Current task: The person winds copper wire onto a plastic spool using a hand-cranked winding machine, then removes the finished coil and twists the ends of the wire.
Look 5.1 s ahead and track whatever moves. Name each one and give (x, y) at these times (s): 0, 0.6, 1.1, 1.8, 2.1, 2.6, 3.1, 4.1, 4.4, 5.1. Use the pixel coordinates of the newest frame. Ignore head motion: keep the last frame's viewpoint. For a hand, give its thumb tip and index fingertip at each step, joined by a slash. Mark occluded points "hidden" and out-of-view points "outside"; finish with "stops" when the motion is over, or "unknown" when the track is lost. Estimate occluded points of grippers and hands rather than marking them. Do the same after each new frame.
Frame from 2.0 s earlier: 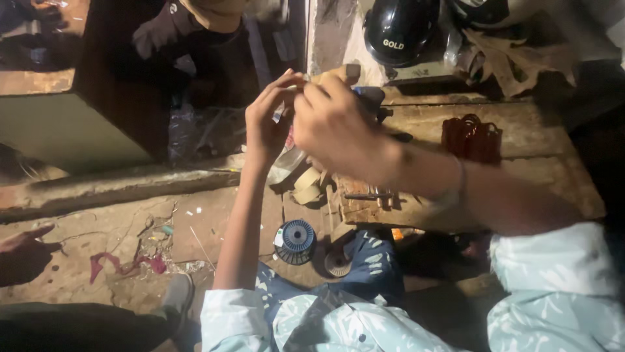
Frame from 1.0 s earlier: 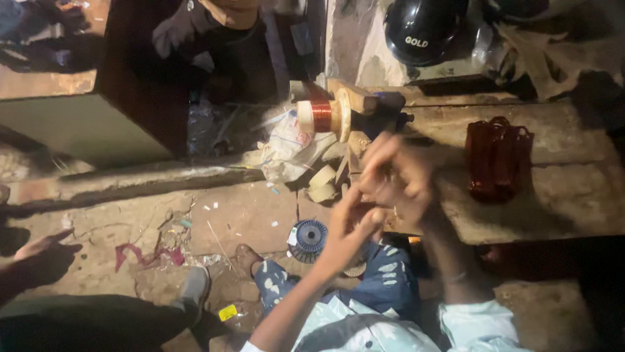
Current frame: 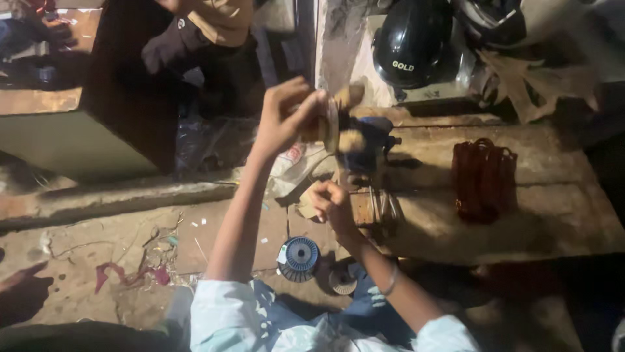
copper wire coil: (311, 129) (304, 116) (273, 136) (319, 280) (307, 282) (306, 264) (347, 250) (339, 282) (328, 280) (317, 285)
left hand: (321, 96)/(315, 93) (328, 51)/(315, 67) (242, 72)/(253, 105) (302, 245)/(303, 246) (303, 249)/(302, 248) (305, 250)/(305, 244) (111, 124)/(90, 98) (343, 248)/(346, 237) (327, 257)/(337, 241) (329, 240)/(325, 233)
right hand: (314, 195)/(314, 195) (305, 152)/(290, 147) (290, 160)/(284, 158) (320, 248)/(315, 244) (323, 256)/(312, 249) (312, 240)/(313, 242) (369, 216)/(370, 220) (357, 229)/(358, 234) (345, 230)/(344, 232) (340, 229)/(338, 222)

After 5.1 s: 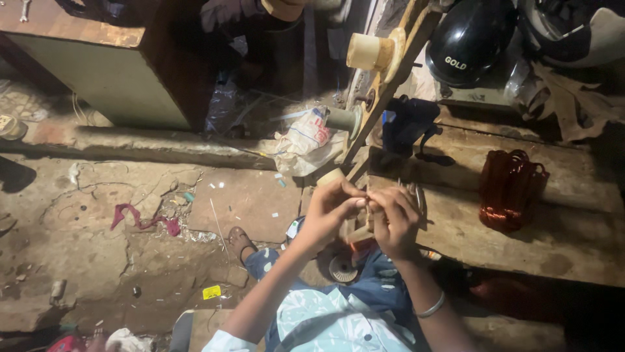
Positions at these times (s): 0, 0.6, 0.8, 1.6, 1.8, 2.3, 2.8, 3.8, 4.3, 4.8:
copper wire coil: (361, 235) (357, 247) (363, 209) (512, 167) (519, 183) stops
wooden winder arm with plastic spools: (383, 90) (383, 90) (383, 90) (383, 90) (383, 90) (380, 97) (385, 85) (397, 65) (389, 79) (381, 115)
winder crank handle: (428, 139) (428, 139) (428, 139) (428, 139) (428, 139) (426, 149) (430, 144) (463, 121) (468, 92) (446, 98)
left hand: (364, 206)/(362, 200) (349, 225)/(356, 215) (334, 181)/(334, 164) (342, 179)/(340, 164) (346, 133)/(329, 116) (337, 188)/(344, 194) (330, 227)/(336, 241) (326, 230)/(332, 243) (325, 235)/(329, 249) (325, 234)/(328, 250)
right hand: (376, 198)/(374, 193) (377, 216)/(366, 217) (382, 228)/(379, 219) (500, 183)/(507, 172) (473, 180)/(490, 159) (420, 148)/(421, 142) (425, 147)/(422, 143) (469, 97)/(466, 102) (475, 71)/(475, 79) (439, 96)/(440, 90)

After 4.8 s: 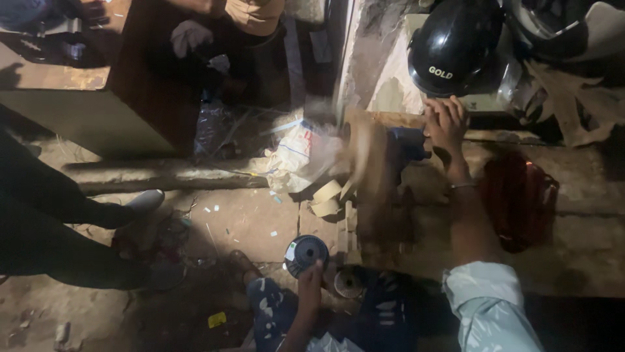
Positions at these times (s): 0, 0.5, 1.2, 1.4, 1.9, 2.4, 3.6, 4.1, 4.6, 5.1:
wooden winder arm with plastic spools: (359, 152) (359, 122) (350, 171) (347, 169) (346, 127) (361, 116) (335, 160) (350, 122) (350, 142) (344, 158)
winder crank handle: (432, 122) (426, 163) (442, 212) (455, 200) (445, 117) (430, 137) (449, 163) (431, 112) (411, 176) (429, 217)
copper wire winding: hidden (340, 112) (331, 119) (331, 116) (337, 110) (349, 115) (326, 115) (333, 106) (327, 124) (337, 123)
right hand: (428, 112)/(428, 105) (416, 157)/(415, 150) (456, 207)/(447, 189) (474, 186)/(467, 173) (461, 118)/(460, 99) (427, 137)/(423, 126) (473, 152)/(468, 135) (442, 118)/(440, 101) (412, 169)/(410, 163) (441, 207)/(437, 196)

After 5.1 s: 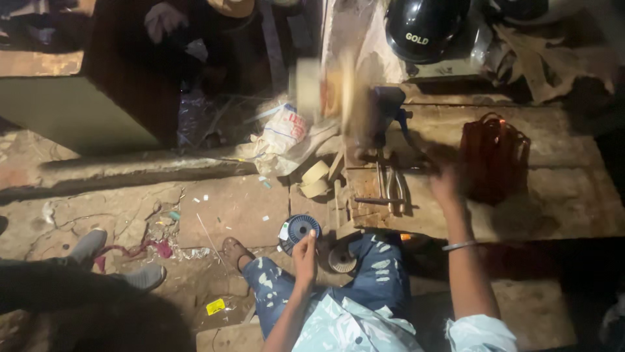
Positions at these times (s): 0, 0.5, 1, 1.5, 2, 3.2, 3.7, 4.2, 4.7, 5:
wooden winder arm with plastic spools: (344, 96) (351, 113) (345, 99) (341, 113) (336, 83) (337, 101) (335, 87) (334, 94) (337, 99) (341, 116)
winder crank handle: (422, 156) (436, 94) (414, 78) (401, 145) (428, 144) (404, 129) (417, 158) (438, 104) (412, 76) (410, 114)
copper wire winding: (326, 93) (320, 107) (327, 97) (313, 98) (323, 79) (315, 99) (316, 83) (312, 85) (312, 90) (313, 102)
right hand: (430, 162)/(426, 151) (450, 99)/(447, 82) (421, 76)/(416, 69) (401, 143)/(399, 137) (439, 154)/(436, 138) (403, 120)/(398, 113) (427, 164)/(423, 154) (454, 106)/(449, 93) (420, 80)/(418, 64) (405, 112)/(401, 101)

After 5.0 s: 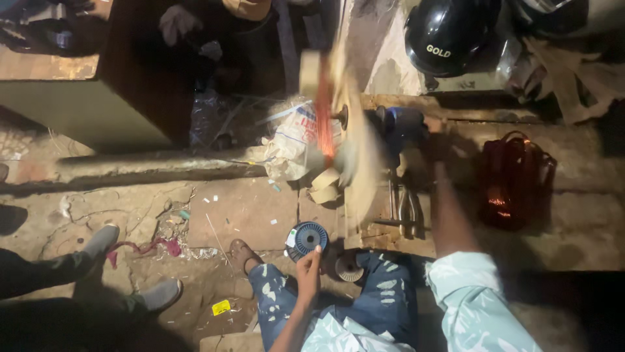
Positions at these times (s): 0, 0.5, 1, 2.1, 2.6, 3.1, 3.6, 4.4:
wooden winder arm with plastic spools: (353, 127) (345, 98) (347, 105) (353, 126) (346, 98) (351, 105) (347, 117) (350, 128)
winder crank handle: (426, 129) (424, 176) (459, 143) (415, 153) (435, 173) (458, 112) (428, 99) (432, 180)
copper wire winding: (325, 112) (327, 87) (323, 92) (325, 104) (326, 84) (325, 94) (323, 105) (324, 106)
right hand: (421, 126)/(417, 115) (433, 186)/(429, 174) (470, 147)/(466, 132) (412, 153)/(413, 148) (447, 183)/(443, 173) (477, 117)/(470, 98) (430, 98)/(427, 86) (441, 187)/(435, 174)

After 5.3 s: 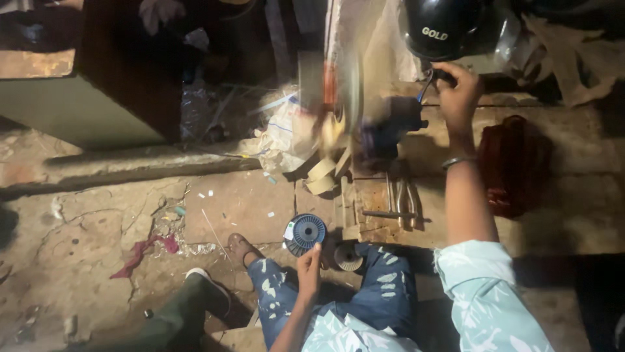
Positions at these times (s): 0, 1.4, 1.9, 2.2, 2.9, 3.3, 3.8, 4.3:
wooden winder arm with plastic spools: (347, 98) (339, 108) (346, 119) (345, 102) (341, 100) (341, 106) (360, 120) (357, 113)
winder crank handle: (435, 76) (456, 111) (427, 80) (421, 130) (442, 164) (455, 98) (426, 92) (414, 161)
copper wire winding: (329, 90) (313, 89) (317, 103) (332, 80) (320, 87) (317, 94) (332, 115) (332, 108)
right hand: (440, 83)/(436, 66) (465, 119)/(467, 100) (432, 86)/(429, 69) (416, 116)/(426, 113) (453, 171)/(449, 158) (470, 107)/(468, 85) (427, 97)/(423, 84) (410, 163)/(414, 162)

